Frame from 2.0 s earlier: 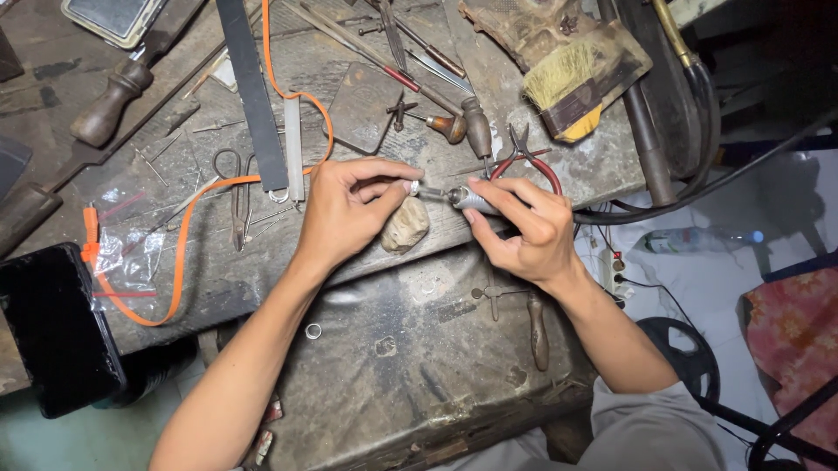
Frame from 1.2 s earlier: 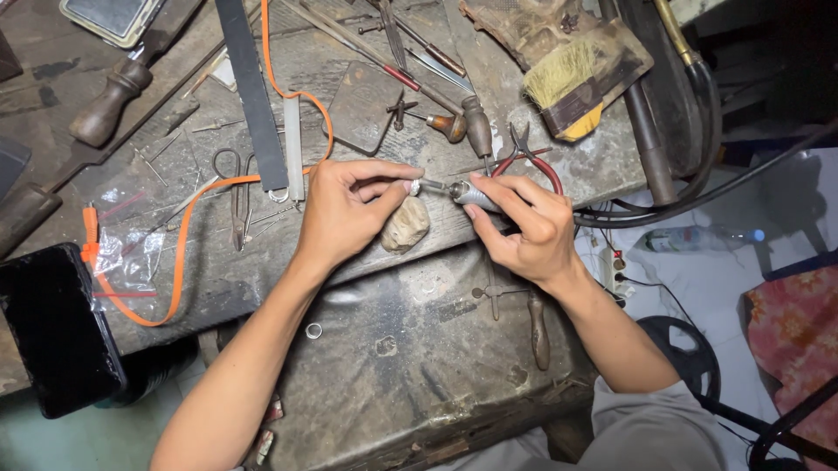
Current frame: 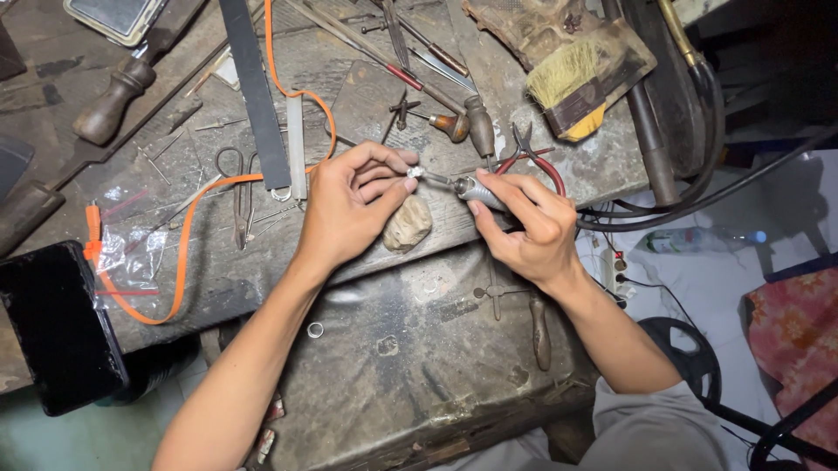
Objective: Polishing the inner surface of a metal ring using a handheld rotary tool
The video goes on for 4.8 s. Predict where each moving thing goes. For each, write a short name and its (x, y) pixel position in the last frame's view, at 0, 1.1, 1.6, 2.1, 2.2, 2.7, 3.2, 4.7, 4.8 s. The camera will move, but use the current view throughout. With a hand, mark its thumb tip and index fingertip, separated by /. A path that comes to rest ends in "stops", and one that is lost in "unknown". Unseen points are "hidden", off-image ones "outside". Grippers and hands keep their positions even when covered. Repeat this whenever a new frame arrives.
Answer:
left hand: (413, 184)/(406, 172) (419, 186)/(418, 154) (421, 187)/(422, 160) stops

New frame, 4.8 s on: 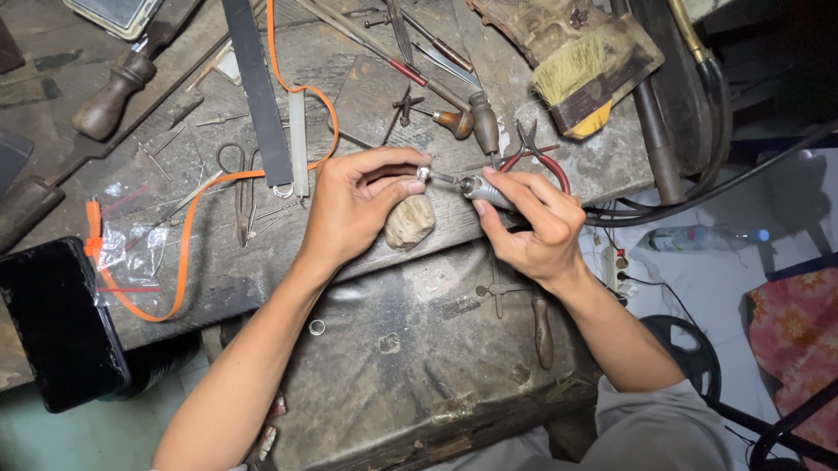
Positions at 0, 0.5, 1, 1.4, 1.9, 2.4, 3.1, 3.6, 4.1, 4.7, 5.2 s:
left hand: (424, 185)/(426, 160) (425, 183)/(428, 156) (421, 185)/(414, 173) (423, 181)/(421, 151) (424, 183)/(422, 152) (424, 183)/(423, 155) (423, 184)/(422, 157) (423, 184)/(422, 157) (422, 181)/(417, 151) (423, 179)/(426, 152) (423, 180)/(429, 157)

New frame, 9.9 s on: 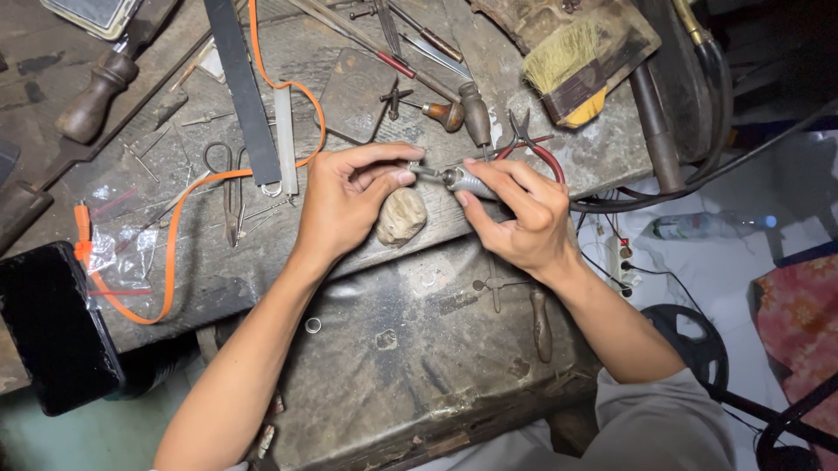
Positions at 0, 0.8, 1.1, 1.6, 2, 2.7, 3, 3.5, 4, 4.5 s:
left hand: (416, 175)/(421, 152) (391, 161)/(410, 141) (415, 172)/(418, 142) (420, 175)/(421, 146) (422, 175)/(424, 148) (420, 174)/(423, 150) (418, 175)/(423, 152) (417, 175)/(423, 154) (417, 175)/(423, 154) (411, 165)/(420, 146)

